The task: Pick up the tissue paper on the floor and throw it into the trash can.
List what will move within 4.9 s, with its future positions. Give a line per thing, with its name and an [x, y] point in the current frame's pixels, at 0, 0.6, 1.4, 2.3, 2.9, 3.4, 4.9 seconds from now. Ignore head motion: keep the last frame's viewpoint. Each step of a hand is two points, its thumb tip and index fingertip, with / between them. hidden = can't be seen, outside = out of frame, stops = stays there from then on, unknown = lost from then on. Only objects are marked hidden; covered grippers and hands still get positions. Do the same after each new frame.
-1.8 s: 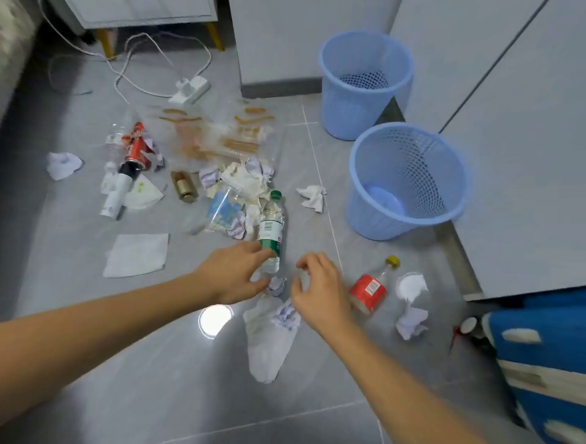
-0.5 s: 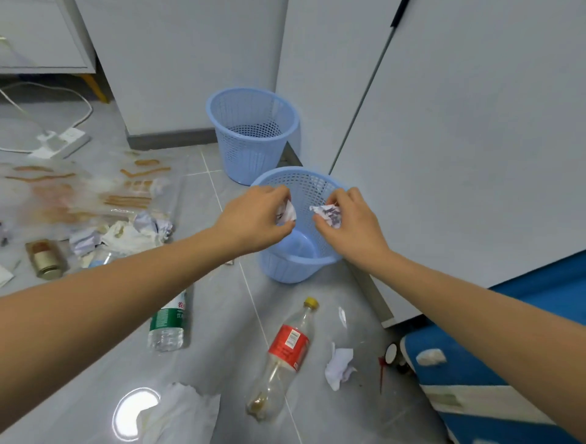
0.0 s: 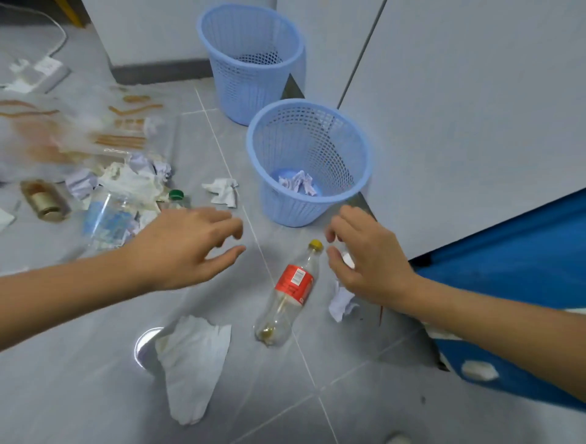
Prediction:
large white tissue sheet: [192, 366] [197, 375] [310, 141] [288, 172] stops
crumpled lavender paper: [342, 300] [331, 316] [337, 139] hidden hidden hidden hidden
left hand: [241, 248]/[234, 239] [187, 394]/[202, 377] [302, 142]/[314, 135] outside [84, 205]/[93, 197] [148, 244]/[148, 221] [289, 125]/[287, 102]
right hand: [334, 245]/[337, 240] [330, 325]/[330, 308] [328, 148]/[332, 135] [138, 175]/[123, 154] [194, 201]/[192, 184] [208, 207]/[198, 190] [305, 140]/[303, 122]

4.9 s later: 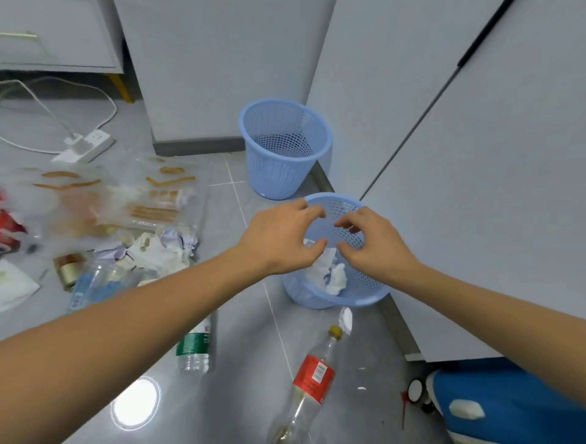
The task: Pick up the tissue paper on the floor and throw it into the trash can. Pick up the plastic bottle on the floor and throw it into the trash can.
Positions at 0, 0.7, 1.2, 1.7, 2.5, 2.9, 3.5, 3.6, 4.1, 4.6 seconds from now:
flat white square tissue: outside outside [10, 374] [11, 394] hidden hidden [343, 257] [332, 279] hidden hidden
small yellow-stained tissue: hidden [96, 329] [96, 329] [123, 324] [131, 337] [154, 319] [358, 236] [338, 267] stops
green-label plastic water bottle: [194, 341] [194, 341] [194, 341] [194, 341] [194, 341] [194, 341] [194, 341] [194, 341] [194, 341] [201, 327]
left hand: [328, 237]/[325, 212] outside [0, 402]/outside outside [7, 350]/[30, 330] [59, 308]/[82, 297] [328, 258]/[348, 221] [334, 253]/[352, 217] [203, 290]/[182, 278] [228, 301]/[201, 278]
right hand: [338, 243]/[336, 225] outside [116, 328]/[117, 313] [123, 329]/[122, 313] [122, 346]/[119, 329] [135, 326]/[135, 319] [354, 248]/[358, 235] [353, 251]/[352, 234] [197, 292]/[186, 287] [331, 384]/[301, 360]

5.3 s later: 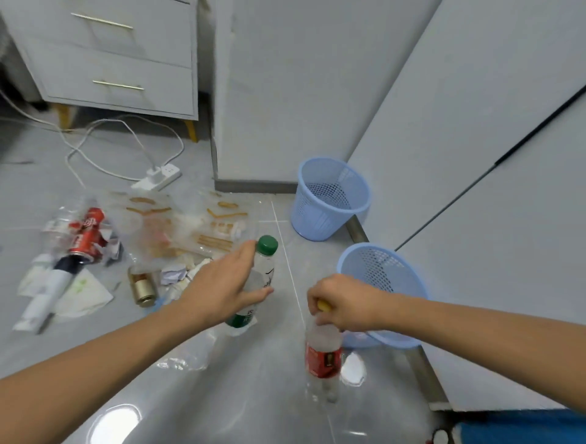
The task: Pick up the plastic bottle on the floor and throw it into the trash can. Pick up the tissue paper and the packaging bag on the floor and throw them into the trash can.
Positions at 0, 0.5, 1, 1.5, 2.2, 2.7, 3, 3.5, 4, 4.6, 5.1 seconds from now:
green-label plastic water bottle: [254, 286] [319, 153] [346, 158] [331, 189] [323, 195] stops
red-label plastic bottle with yellow cap: [324, 357] [355, 175] [354, 185] [338, 205] [317, 182] stops
large crumpled white tissue: [199, 272] [199, 272] [199, 272] [199, 272] [199, 272] [223, 293] [220, 296] [250, 274] [382, 313] hidden hidden
crumpled stained tissue scrap: [240, 297] [240, 297] [240, 297] [240, 297] [240, 297] [241, 300] [241, 302] [285, 278] [398, 293] hidden hidden
crumpled lavender paper: [231, 268] [231, 268] [231, 268] [231, 268] [231, 268] [231, 268] [231, 268] [231, 268] [231, 268] [231, 268] [226, 282]
left hand: [276, 287]/[257, 259] [343, 150]/[317, 126] [360, 156]/[345, 136] [339, 200]/[328, 185] [229, 251]/[224, 251] [214, 300]/[221, 268] [209, 300]/[216, 284] [241, 275]/[250, 269] [383, 302]/[389, 282] [213, 290]/[205, 278] [215, 290]/[211, 275]
right hand: [315, 320]/[316, 312] [381, 142]/[382, 130] [369, 162]/[367, 156] [353, 189]/[349, 180] [256, 253]/[252, 248] [237, 299]/[223, 274] [241, 309]/[240, 297] [279, 284]/[279, 271] [401, 304]/[399, 281] [240, 281]/[231, 264] [237, 285]/[230, 278]

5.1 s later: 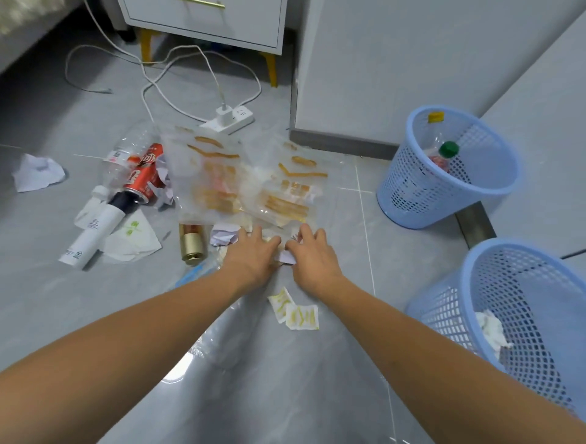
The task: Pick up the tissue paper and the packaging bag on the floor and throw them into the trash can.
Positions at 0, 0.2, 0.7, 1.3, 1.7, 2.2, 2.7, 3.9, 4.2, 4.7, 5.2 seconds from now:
bunch of yellow-stained tissues: [273, 249] [274, 263] [269, 261] [493, 337] [493, 337] [493, 337] [493, 337] hidden hidden hidden hidden
crumpled lavender paper: [287, 256] [288, 266] [321, 280] outside hidden hidden hidden hidden hidden hidden hidden
small lavender paper wad: [315, 254] [315, 254] [315, 254] [315, 254] [315, 254] [319, 295] [531, 275] hidden hidden hidden hidden
flat yellow-stained tissue pieces: [295, 311] [295, 311] [295, 311] [295, 311] [295, 311] [309, 312] [454, 268] hidden hidden hidden hidden
clear packaging bag with gold print: [293, 188] [293, 188] [293, 188] [293, 188] [293, 188] [293, 188] [293, 188] [293, 188] [304, 205] [285, 286] [296, 273]
left hand: [273, 264]/[271, 244] [261, 266]/[269, 251] [260, 275]/[262, 262] [569, 344]/[572, 290] [281, 280]/[279, 261] [307, 321]/[305, 296] [445, 274]/[445, 268] [246, 212]/[260, 187] [253, 221]/[267, 207] [212, 323]/[248, 282] [232, 289]/[245, 277]
right hand: [300, 263]/[293, 252] [297, 279]/[294, 266] [331, 292]/[324, 280] outside [335, 299]/[325, 279] [331, 308]/[320, 296] [531, 282]/[523, 268] [319, 224]/[327, 210] [337, 244]/[335, 227] [337, 334]/[329, 292] [335, 323]/[332, 307]

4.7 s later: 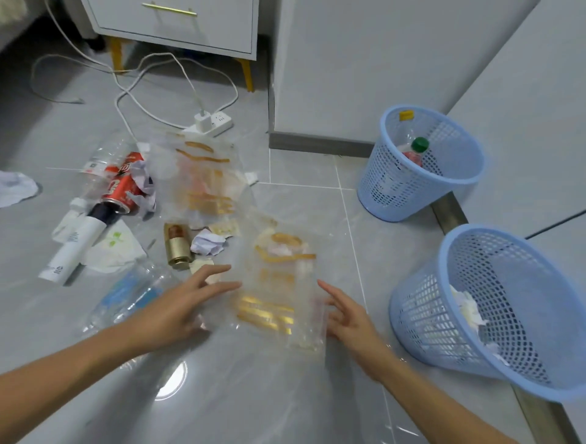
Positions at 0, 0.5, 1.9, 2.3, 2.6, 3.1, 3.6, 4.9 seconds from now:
clear packaging bag with gold print: [275, 286] [285, 273] [291, 291] [289, 328] [270, 325] [262, 290] [282, 318] [479, 296]
left hand: [205, 327]/[239, 283] [223, 292]/[236, 279] [255, 328]/[228, 330] [244, 303]/[249, 293] [249, 288]/[267, 298] [243, 289]/[250, 269] [219, 274]/[255, 294] [349, 247]/[361, 253]
right hand: [329, 327]/[318, 287] [326, 315]/[322, 300] [332, 303]/[351, 309] [334, 295]/[346, 274] [315, 293]/[319, 254] [296, 310]/[287, 291] [323, 287]/[310, 291] [434, 322]/[423, 309]

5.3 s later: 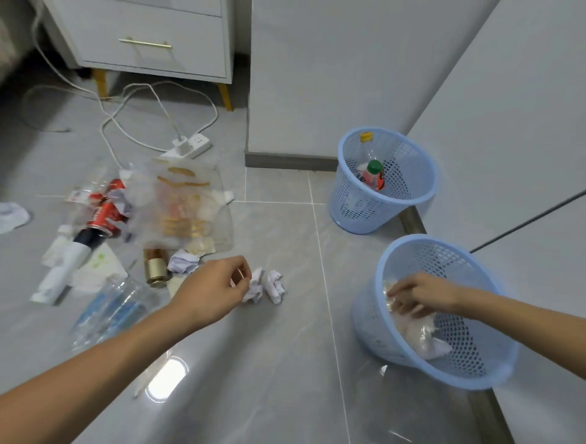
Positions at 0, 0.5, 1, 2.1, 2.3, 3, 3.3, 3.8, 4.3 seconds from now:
clear packaging bag with gold print: [183, 205] [183, 205] [186, 234] [171, 289] [169, 267] [179, 301] [186, 278] [181, 315] [192, 317]
left hand: [245, 278]/[246, 283] [147, 228]/[128, 214] [146, 264]/[143, 244] [109, 320]/[123, 304] [107, 308]/[127, 311] [136, 338]/[103, 329] [141, 326]/[110, 315] [104, 303]/[136, 313] [140, 302]/[149, 301]
right hand: [403, 300]/[391, 299] [251, 238]/[244, 238] [233, 238]/[245, 225] [204, 304]/[201, 284] [212, 282]/[207, 288] [225, 281]/[238, 301] [187, 299]/[195, 293] [201, 300]/[195, 296] [218, 302]/[201, 295]

